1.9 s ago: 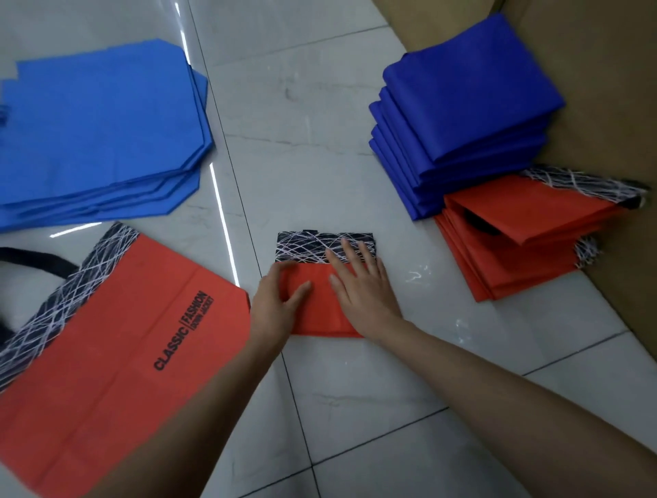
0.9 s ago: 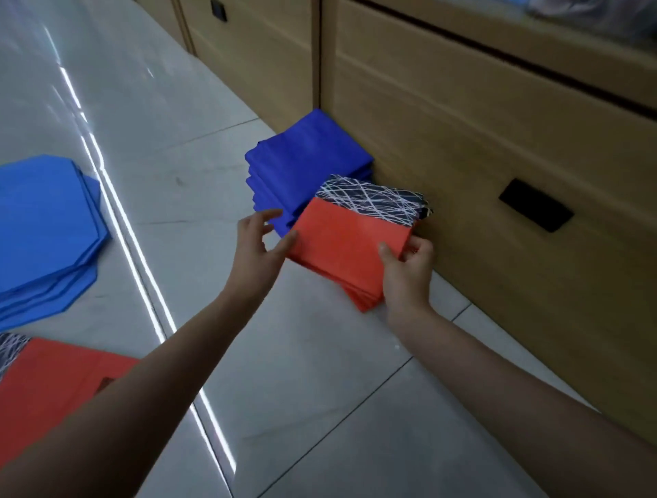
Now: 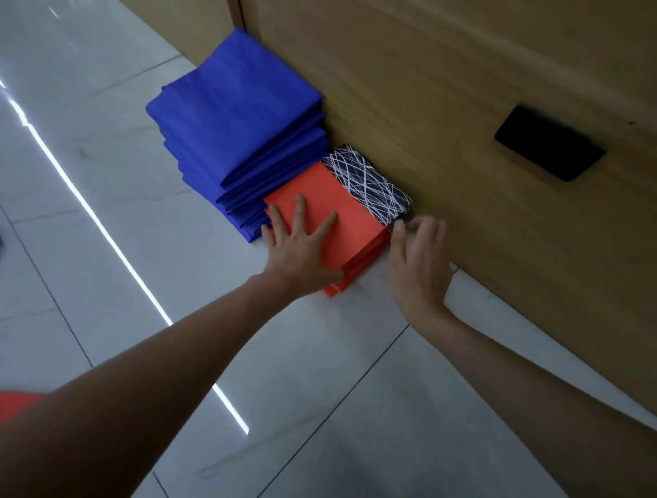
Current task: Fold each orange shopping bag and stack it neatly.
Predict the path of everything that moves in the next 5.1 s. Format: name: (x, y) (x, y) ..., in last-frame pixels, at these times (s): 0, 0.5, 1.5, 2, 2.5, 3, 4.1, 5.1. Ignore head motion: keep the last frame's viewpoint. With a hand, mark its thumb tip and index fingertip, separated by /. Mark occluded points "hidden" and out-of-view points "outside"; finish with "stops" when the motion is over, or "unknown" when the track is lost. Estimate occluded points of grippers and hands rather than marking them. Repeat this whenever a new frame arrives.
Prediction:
orange shopping bag with patterned trim: (339, 214) (329, 218) (334, 215) (376, 224) stops
orange shopping bag with patterned trim: (12, 404) (12, 404) (12, 404) (12, 404) (12, 404) outside (70, 412) (127, 403)
left hand: (342, 272)/(334, 205) (360, 279)/(330, 218) (360, 286)/(336, 212) (311, 276)/(295, 237) (6, 464)/(51, 418) outside outside (53, 458)/(22, 431)
right hand: (401, 217)/(406, 225) (361, 235)/(362, 207) (373, 226)/(375, 206) (318, 216)/(312, 202) (160, 357)/(150, 344) outside outside/(143, 433) (169, 374)/(180, 341)

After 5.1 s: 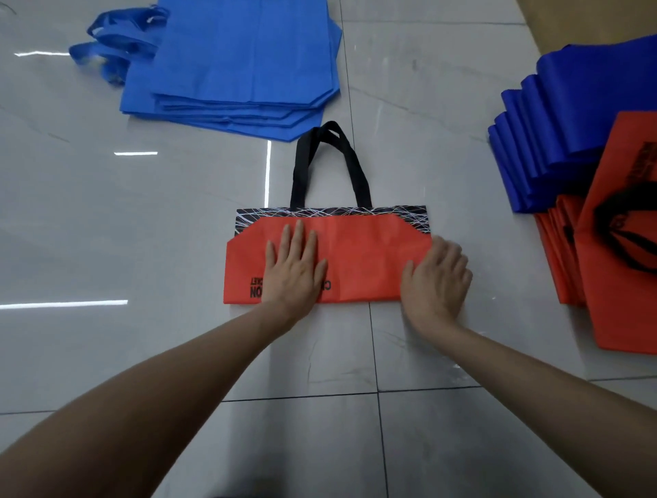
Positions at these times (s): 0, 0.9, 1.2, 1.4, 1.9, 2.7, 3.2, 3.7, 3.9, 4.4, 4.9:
orange shopping bag with patterned trim: (339, 257) (332, 258) (337, 268) (341, 258) (324, 260) (320, 269) (324, 263) (323, 269) (323, 268) (325, 230) (325, 211)
left hand: (324, 255)/(312, 225) (288, 250)/(280, 224) (296, 274)/(281, 246) (295, 275)/(277, 250) (283, 311)/(273, 289) (299, 255)/(312, 234) (358, 303)/(347, 269) (290, 304)/(291, 285) (293, 304)/(295, 284) (288, 285)/(297, 266) (291, 219)/(263, 226)
right hand: (412, 261)/(433, 245) (373, 248)/(372, 222) (387, 260)/(385, 235) (346, 332)/(341, 302) (354, 350)/(368, 313) (361, 328)/(358, 310) (374, 299)/(340, 269) (381, 314)/(352, 292) (375, 335)/(352, 297) (359, 262)/(357, 269) (362, 206)/(370, 228)

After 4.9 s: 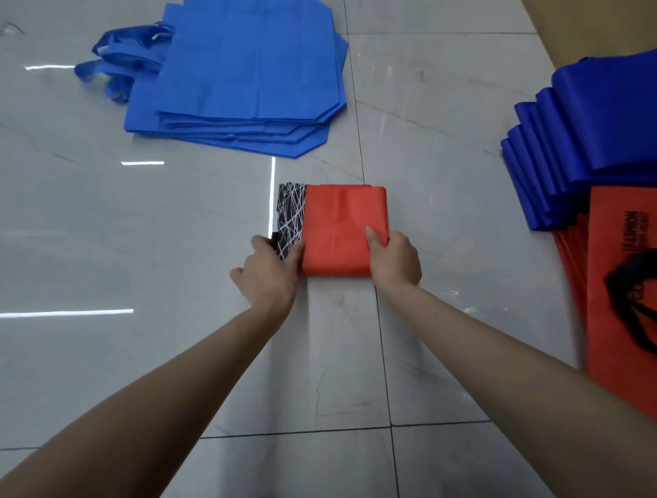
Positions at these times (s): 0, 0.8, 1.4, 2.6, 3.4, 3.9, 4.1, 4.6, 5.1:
orange shopping bag with patterned trim: (626, 293) (626, 293) (626, 293) (626, 293) (564, 271) (601, 368) (583, 373) (567, 355) hidden
orange shopping bag with patterned trim: (333, 230) (328, 230) (333, 255) outside outside outside outside outside outside
left hand: (297, 240)/(269, 246) (323, 240)/(319, 216) (311, 258)/(292, 230) (640, 259)/(572, 222) (626, 270)/(641, 264) outside outside outside outside
right hand: (371, 225)/(380, 247) (332, 233)/(333, 215) (347, 238)/(364, 217) outside outside outside outside outside outside

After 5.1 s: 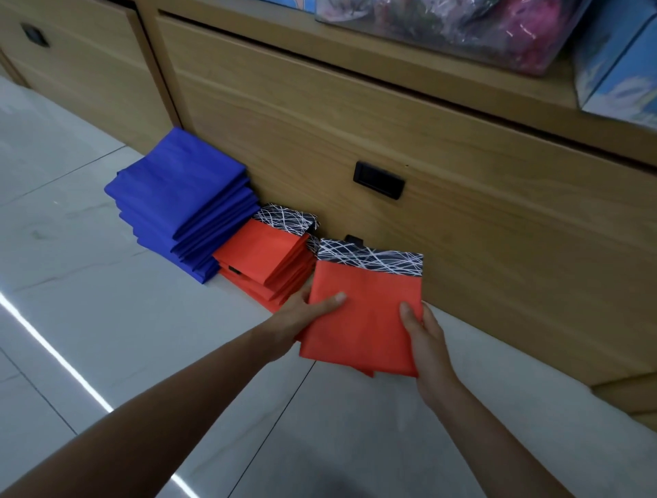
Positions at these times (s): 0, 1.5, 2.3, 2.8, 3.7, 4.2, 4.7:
orange shopping bag with patterned trim: (364, 308) (279, 268) (282, 252) (273, 254) (266, 250) (267, 244) (267, 244)
left hand: (350, 294)/(341, 286) (281, 287)/(258, 247) (296, 295)/(277, 238) (292, 294)/(281, 240) (285, 277)/(279, 242) (262, 254)/(262, 231) (211, 285)/(218, 270)
right hand: (400, 300)/(395, 295) (284, 253)/(284, 239) (331, 269)/(349, 276) (295, 248)/(311, 254) (294, 235)/(324, 224) (287, 251)/(291, 233) (254, 266)/(241, 254)

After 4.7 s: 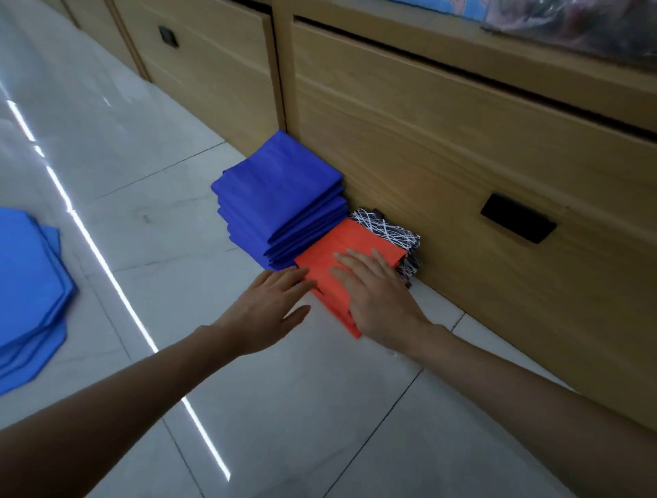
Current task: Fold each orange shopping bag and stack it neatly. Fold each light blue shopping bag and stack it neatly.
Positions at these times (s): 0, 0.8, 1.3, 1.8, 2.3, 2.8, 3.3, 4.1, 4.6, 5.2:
light blue shopping bag: (23, 277) (23, 277) (3, 301) (107, 339) (131, 367) (154, 399) (151, 396) (148, 399) (167, 416) (192, 413)
pile of light blue shopping bags: (31, 354) (31, 354) outside outside outside outside stops
left hand: (308, 305)/(310, 286) (31, 390)/outside outside/(14, 373) outside/(16, 486) outside outside outside outside outside outside
right hand: (355, 292)/(338, 275) (101, 355)/(98, 329) (129, 350)/(127, 326) (119, 440)/(95, 401) (214, 492)/outside outside outside (83, 395)/(107, 400) (174, 427)/(186, 415) outside

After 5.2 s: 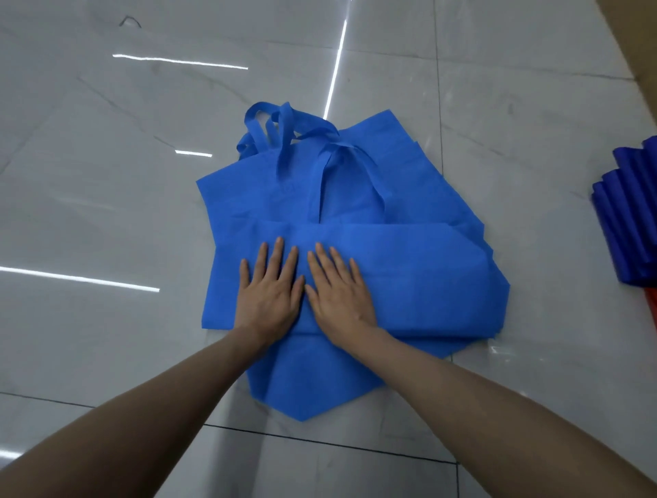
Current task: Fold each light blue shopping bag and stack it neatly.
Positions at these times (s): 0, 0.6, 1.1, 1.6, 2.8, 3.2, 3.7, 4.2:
light blue shopping bag: (354, 279) (344, 281) (343, 282) (357, 303) (349, 268) (404, 231) (388, 249) (371, 281)
left hand: (301, 276)/(293, 250) (304, 257)/(297, 236) (305, 264)/(300, 232) (295, 281)/(290, 251) (201, 305)/(229, 258) (328, 246)/(298, 232) (352, 260)/(330, 231) (351, 295)/(330, 270)
right hand: (310, 288)/(316, 270) (397, 239)/(412, 225) (362, 186)/(375, 155) (387, 285)/(359, 269) (373, 319)/(357, 296) (416, 254)/(402, 266) (418, 264)/(450, 263) (376, 303)/(374, 278)

